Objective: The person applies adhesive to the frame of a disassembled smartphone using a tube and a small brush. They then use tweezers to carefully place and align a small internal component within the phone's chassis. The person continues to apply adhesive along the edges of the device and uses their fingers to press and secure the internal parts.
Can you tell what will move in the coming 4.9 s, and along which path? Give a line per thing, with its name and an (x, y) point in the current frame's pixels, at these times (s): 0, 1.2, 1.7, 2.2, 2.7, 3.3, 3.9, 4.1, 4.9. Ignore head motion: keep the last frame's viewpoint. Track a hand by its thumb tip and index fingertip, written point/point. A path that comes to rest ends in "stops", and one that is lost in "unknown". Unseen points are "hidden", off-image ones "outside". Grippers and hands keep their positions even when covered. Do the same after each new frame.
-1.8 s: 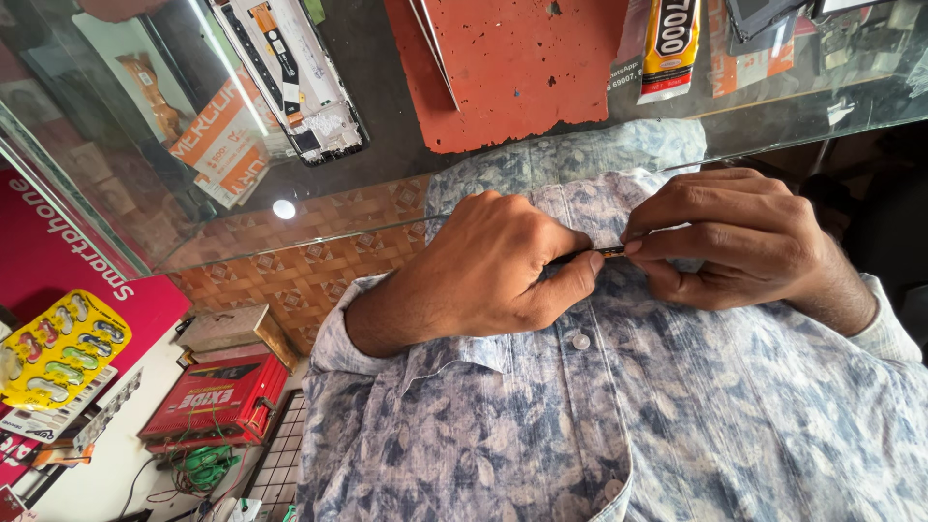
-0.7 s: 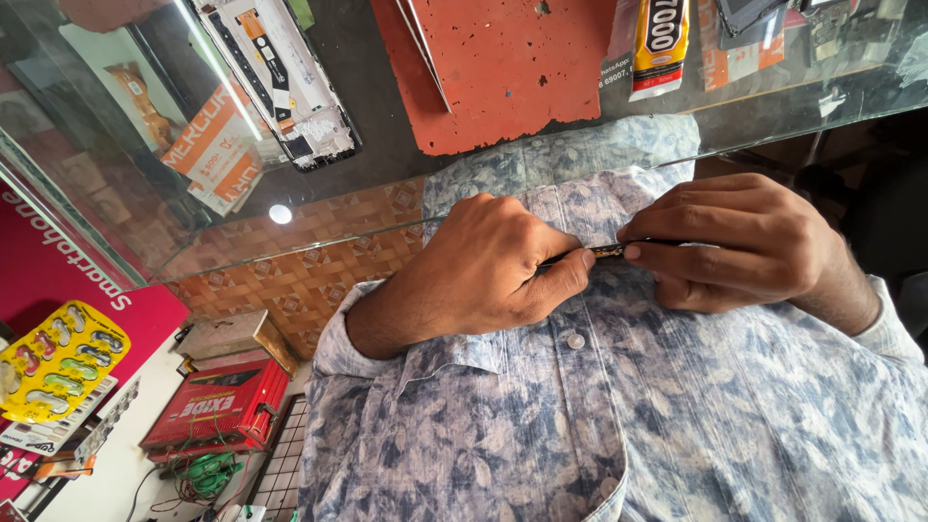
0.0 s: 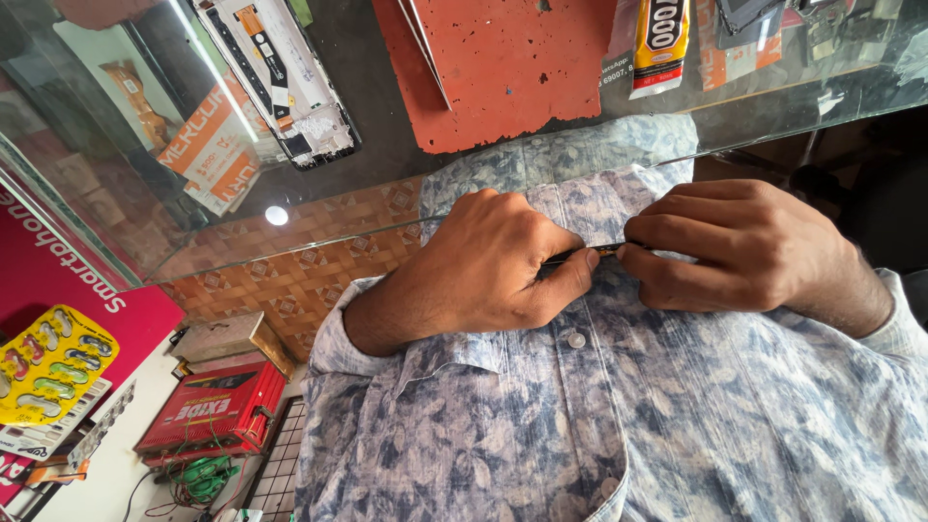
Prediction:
left hand: (591, 264)/(559, 275) (596, 259)/(551, 282) (595, 265)/(568, 276) (597, 262)/(542, 287) (580, 223)/(525, 257) (585, 236)/(545, 264) (597, 250)/(544, 274) stops
right hand: (631, 285)/(630, 252) (634, 280)/(635, 247) (656, 257)/(650, 252) (638, 269)/(644, 244) (664, 212)/(638, 200) (659, 221)/(640, 224) (654, 226)/(640, 232) stops

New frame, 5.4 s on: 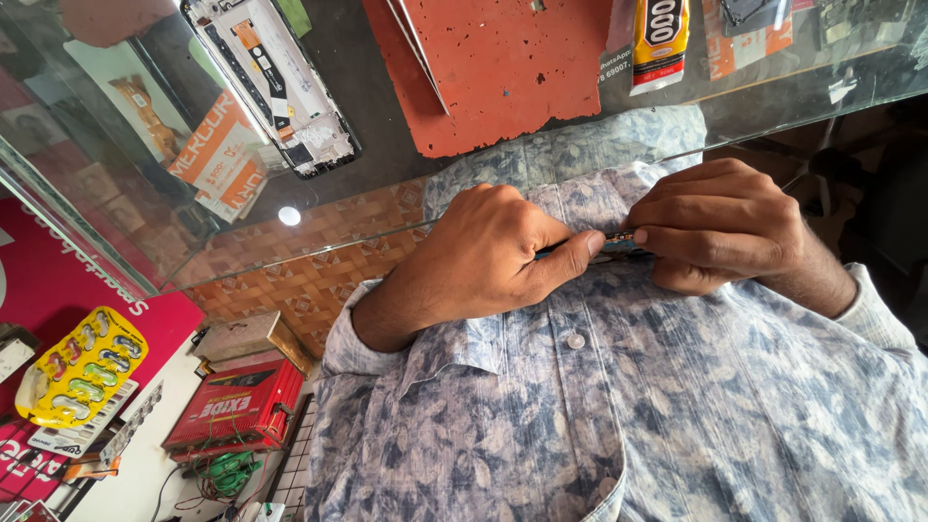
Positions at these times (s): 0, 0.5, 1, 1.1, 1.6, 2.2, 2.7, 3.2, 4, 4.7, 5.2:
phone chassis with blue strip: (616, 246) (605, 245) (606, 239) (606, 238) (608, 236) (608, 234) (607, 239) (615, 236) (618, 233) outside outside
left hand: (600, 248)/(554, 270) (590, 232)/(530, 272) (574, 252)/(598, 224) (565, 242)/(593, 221) (555, 240)/(592, 218) (559, 230)/(589, 212) (567, 237)/(593, 217) (547, 233)/(609, 220) (528, 228)/(613, 219) (493, 38)/(543, 1) (483, 25)/outside
right hand: (652, 233)/(645, 233) (652, 227)/(628, 232) (661, 216)/(629, 218) (662, 215)/(632, 214) (669, 206)/(634, 206) (669, 221)/(629, 202) (673, 219)/(639, 216) (688, 226)/(651, 198) (660, 224)/(640, 211) outside outside

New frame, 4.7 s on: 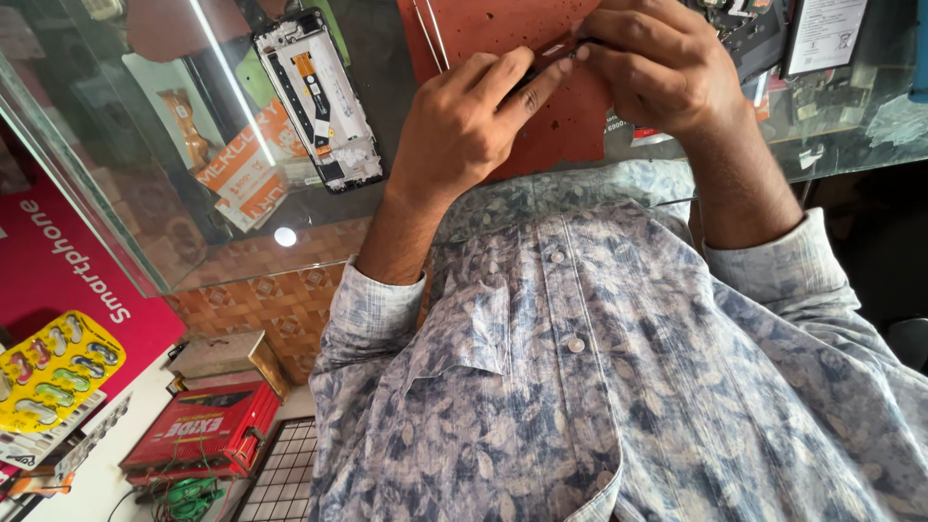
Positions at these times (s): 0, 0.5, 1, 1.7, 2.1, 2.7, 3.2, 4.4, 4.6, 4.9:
phone chassis with blue strip: (558, 55) (563, 40) (511, 42) (566, 158) (596, 225) (546, 69) (550, 67) (546, 73) stops
left hand: (513, 89)/(561, 62) (506, 77)/(547, 41) (486, 73)/(445, 24) (560, 235)/(487, 53) (619, 307)/(562, 146) (542, 65)/outside (546, 45)/outside (540, 57)/outside (540, 35)/outside (530, 67)/outside
right hand: (587, 39)/(589, 49) (619, 36)/outside (585, 63)/outside (609, 257)/(577, 113) (645, 331)/(608, 155) (549, 120)/(533, 20) (554, 127)/(547, 18) (547, 138)/(548, 21) stops

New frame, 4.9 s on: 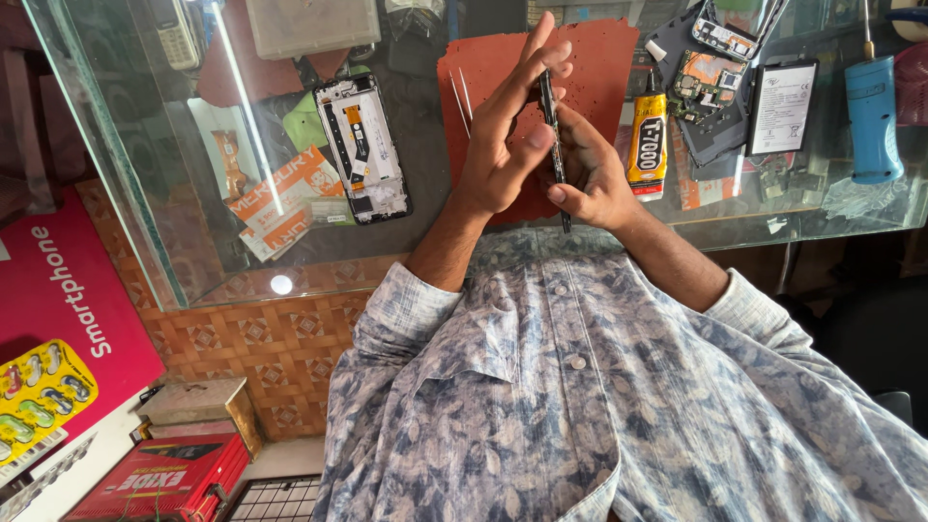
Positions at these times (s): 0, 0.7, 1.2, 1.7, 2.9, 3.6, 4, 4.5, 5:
phone chassis with blue strip: (554, 142) (550, 144) (549, 143) (555, 130) (573, 118) (573, 122) (572, 124) (568, 124) (557, 119)
left hand: (542, 133)/(553, 58) (549, 135)/(551, 55) (542, 145)/(547, 63) (548, 159)/(533, 52) (539, 124)/(547, 100) (539, 133)/(543, 110) (537, 129)/(546, 116) (526, 123)/(533, 118) (532, 123)/(538, 100)
right hand: (554, 194)/(552, 100) (550, 196)/(549, 105) (548, 197)/(550, 104) (541, 186)/(565, 92) (538, 165)/(628, 94) (537, 168)/(632, 95) (536, 171)/(630, 96) (537, 170)/(628, 97) (528, 187)/(611, 82)

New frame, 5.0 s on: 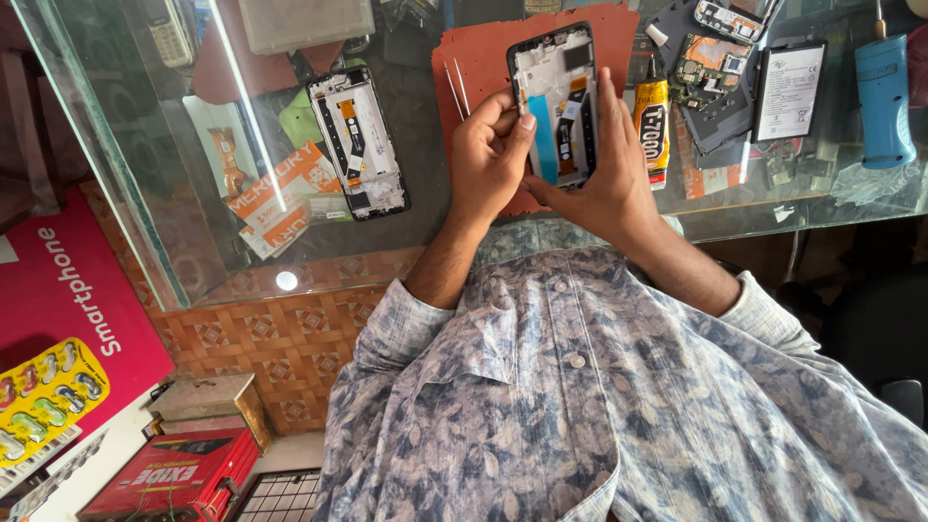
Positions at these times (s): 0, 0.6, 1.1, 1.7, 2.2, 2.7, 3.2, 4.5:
phone chassis with blue strip: (557, 109) (539, 137) (534, 135) (534, 129) (543, 128) (546, 126) (548, 124) (576, 131)
phone motherboard with copper shield: (712, 68) (712, 68) (712, 68) (714, 89) (718, 89) (709, 100) stops
left hand: (530, 114)/(536, 89) (530, 125)/(503, 86) (523, 122)/(496, 80) (513, 130)/(494, 87) (514, 139)/(488, 89) (509, 138)/(482, 87) (515, 138)/(493, 89) (550, 156)/(539, 114)
right hand: (528, 179)/(611, 69) (631, 148)/(677, 117) (667, 96)/(749, 76) (692, 121)/(748, 78) (698, 120)/(751, 82) (688, 129)/(747, 87) (676, 110)/(707, 82) (569, 140)/(574, 138)

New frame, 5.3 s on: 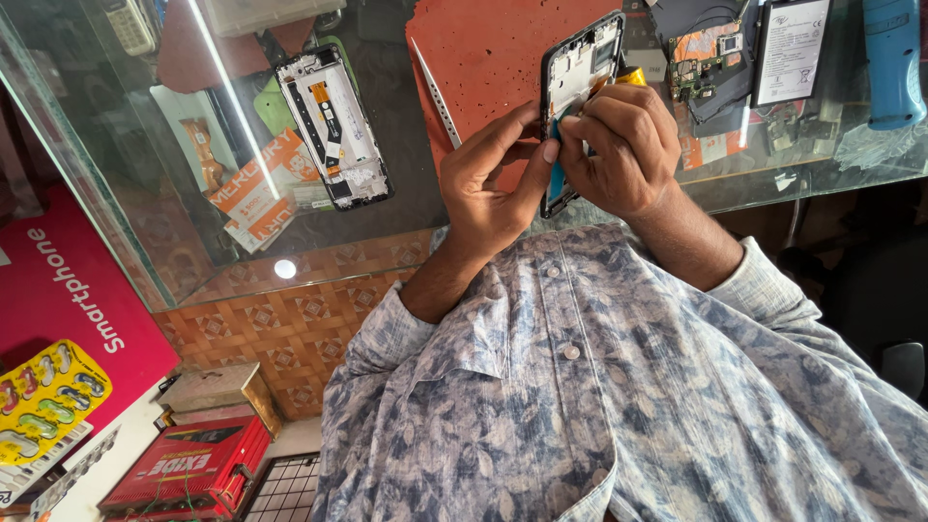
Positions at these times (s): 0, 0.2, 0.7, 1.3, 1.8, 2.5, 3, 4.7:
phone chassis with blue strip: (577, 104) (576, 104) (574, 113) (527, 114) (526, 116) (530, 109) (531, 107) (529, 127)
yellow T-7000 glue tube: (632, 80) (632, 80) (632, 80) (632, 80) (632, 124) (649, 117) (642, 112) (641, 129)
left hand: (549, 147)/(540, 103) (547, 146)/(537, 102) (540, 139)/(530, 92) (508, 117)/(485, 75) (503, 127)/(483, 88) (506, 127)/(491, 94) (517, 128)/(490, 88) (507, 130)/(483, 88)
right hand: (562, 115)/(577, 117) (561, 119)/(575, 120) (573, 115)/(565, 98) (728, 40)/(737, 24) (610, 147)/(653, 94) (648, 123)/(660, 96) (619, 137)/(624, 120) (736, 35)/(738, 27)

